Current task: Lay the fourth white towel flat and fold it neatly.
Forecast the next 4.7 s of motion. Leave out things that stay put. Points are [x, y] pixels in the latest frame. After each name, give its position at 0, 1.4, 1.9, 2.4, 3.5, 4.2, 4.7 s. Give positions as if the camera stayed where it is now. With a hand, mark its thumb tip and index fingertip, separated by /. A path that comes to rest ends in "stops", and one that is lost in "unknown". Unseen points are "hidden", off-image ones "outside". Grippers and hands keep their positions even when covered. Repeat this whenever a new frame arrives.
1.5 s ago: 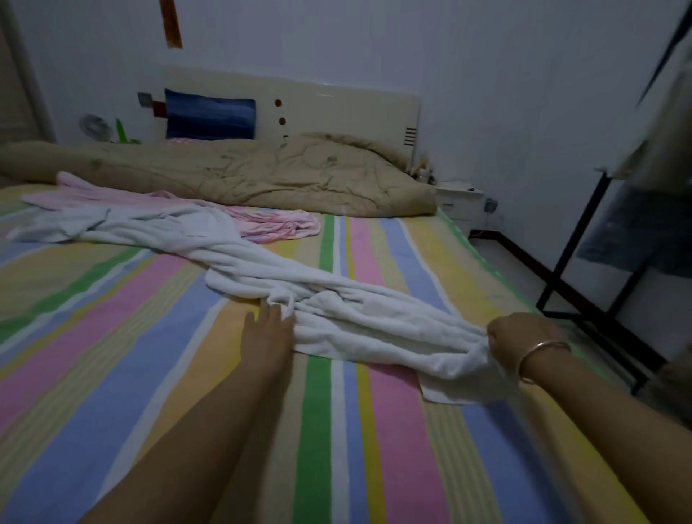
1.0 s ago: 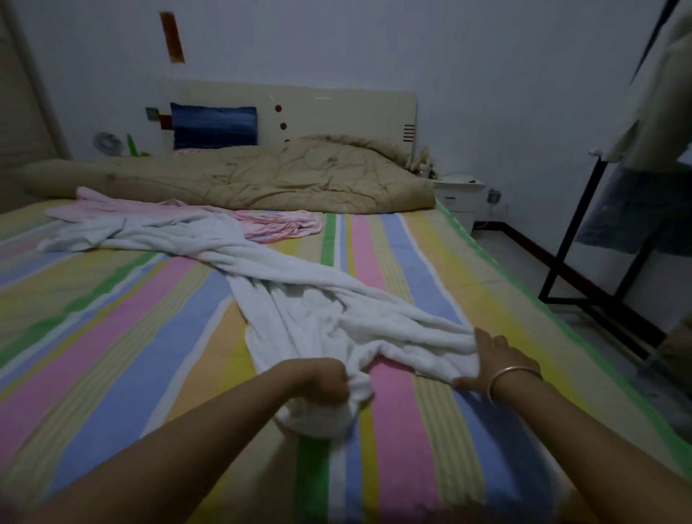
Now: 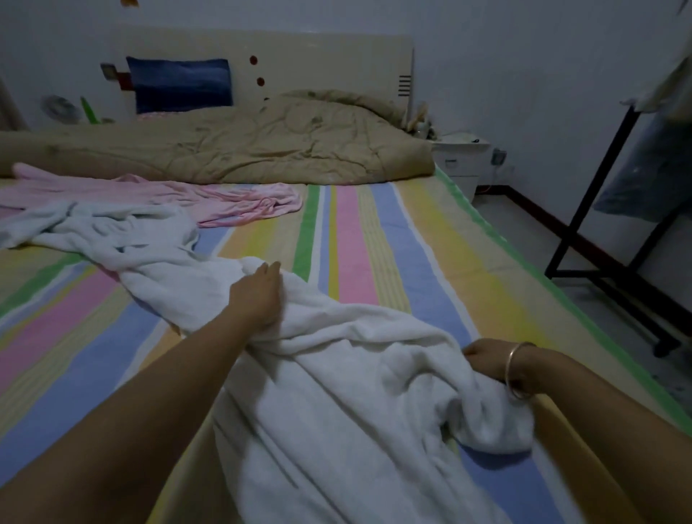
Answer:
white towel: [297, 357] [323, 274] [311, 274] [319, 305] [322, 305] [308, 324] [303, 388]
left hand: [275, 290]/[275, 261] [309, 241]/[297, 213] [343, 303]/[331, 283] [316, 398]/[313, 392] [278, 356]/[287, 344] [215, 430]/[190, 438] outside
right hand: [447, 362]/[454, 377] [399, 239]/[411, 220] [400, 298]/[406, 280] [438, 442]/[425, 377] [504, 411]/[503, 426] [503, 403]/[498, 400] [569, 500]/[584, 502]

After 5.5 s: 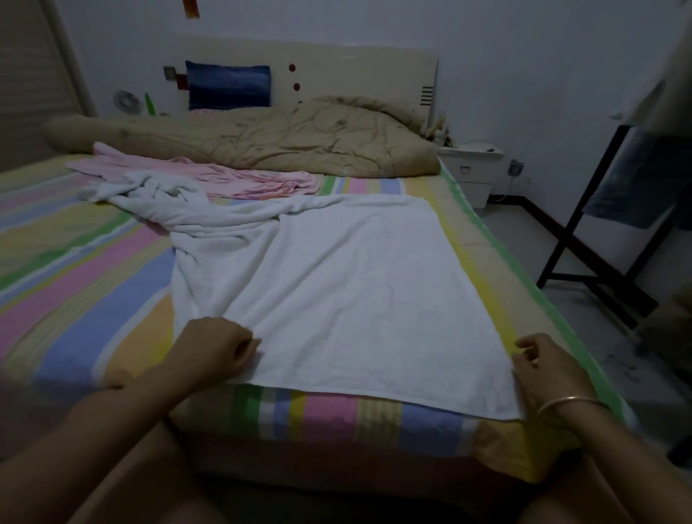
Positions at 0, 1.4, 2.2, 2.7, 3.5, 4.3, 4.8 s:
white towel: [297, 281] [314, 243] [270, 235] [271, 243] [294, 230] stops
left hand: [258, 335]/[231, 352] [313, 218]/[310, 213] [237, 174]/[240, 176] [250, 191]/[251, 189] [369, 213]/[362, 204] [375, 212]/[366, 203] [374, 213]/[367, 203]
right hand: [514, 355]/[517, 346] [339, 218]/[353, 216] [288, 193]/[291, 191] [290, 201]/[297, 192] [383, 211]/[392, 206] [414, 196]/[418, 194] [396, 196]/[405, 187]

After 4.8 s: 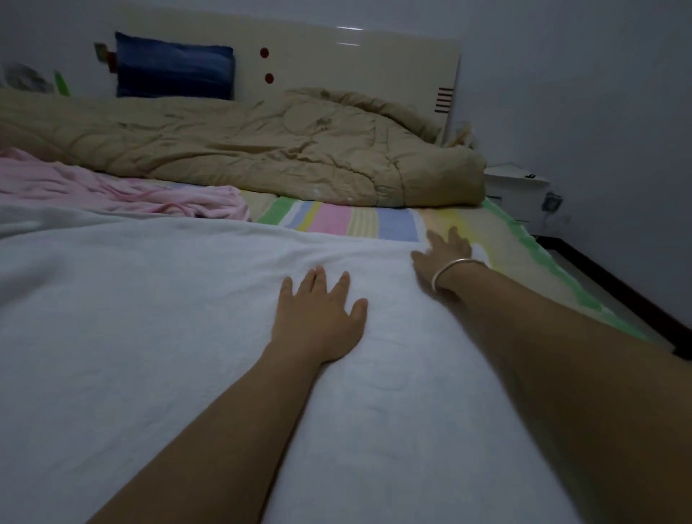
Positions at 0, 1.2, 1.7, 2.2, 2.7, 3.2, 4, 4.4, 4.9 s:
white towel: [173, 324] hidden hidden outside outside hidden hidden hidden hidden

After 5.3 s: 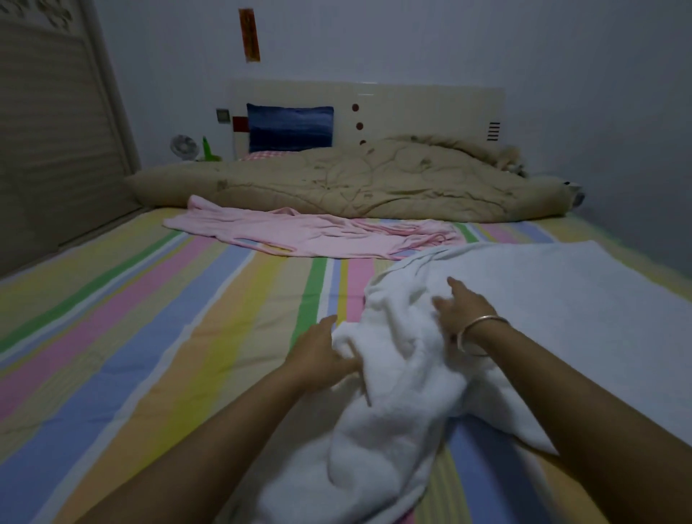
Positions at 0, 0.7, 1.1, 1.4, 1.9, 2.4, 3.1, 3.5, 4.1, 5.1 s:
white towel: [465, 362] [388, 327] [255, 310] [268, 306] [236, 339] [197, 354] [202, 384] [274, 387] [328, 376] [339, 291]
left hand: [362, 361]/[343, 319] [261, 312]/[235, 325] [25, 306]/[11, 314] [11, 384]/[14, 387] outside/[1, 367] outside outside outside [331, 491]/[333, 486] [310, 269]/[317, 248]
right hand: [432, 299]/[452, 277] [356, 246]/[369, 232] [135, 245]/[148, 218] [146, 353]/[148, 334] [85, 415]/[92, 407] [76, 486]/[67, 466] outside outside [386, 502]/[395, 472] [372, 274]/[368, 249]

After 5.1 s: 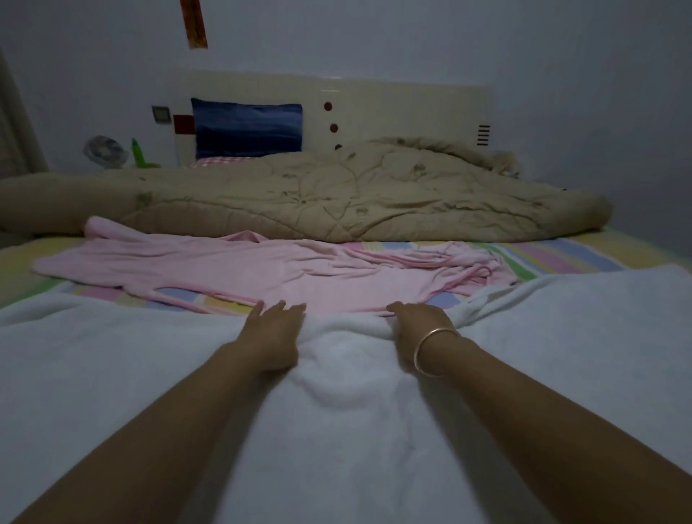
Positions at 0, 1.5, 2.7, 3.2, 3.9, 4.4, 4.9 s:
white towel: [351, 389] [329, 382] [255, 383] [163, 393] [113, 389] [116, 387] outside
left hand: [293, 345]/[303, 303] [294, 330]/[286, 341] [59, 284]/[64, 296] [21, 320]/[1, 324] outside outside outside
right hand: [404, 348]/[389, 300] [370, 262]/[377, 259] [216, 296]/[227, 278] [131, 305]/[144, 292] [27, 314]/[73, 269] outside/[22, 338] outside

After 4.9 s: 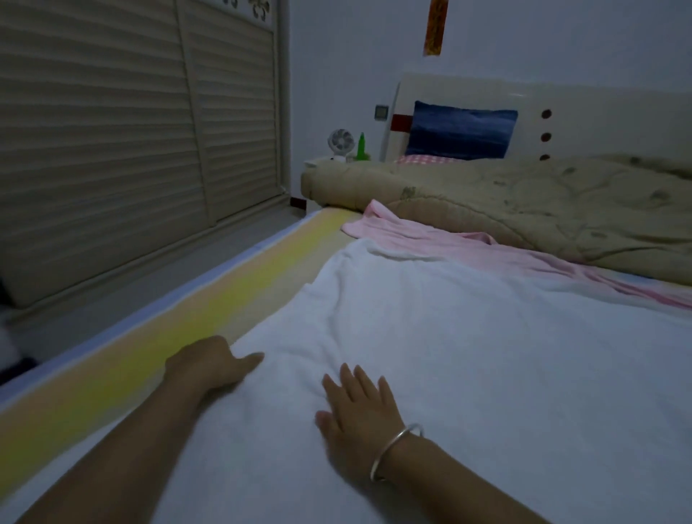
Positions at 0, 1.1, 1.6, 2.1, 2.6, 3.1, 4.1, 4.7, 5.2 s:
white towel: [476, 378] outside outside hidden hidden hidden hidden hidden hidden
left hand: [266, 350]/[222, 365] outside unknown
right hand: [317, 412]/[325, 372] outside unknown

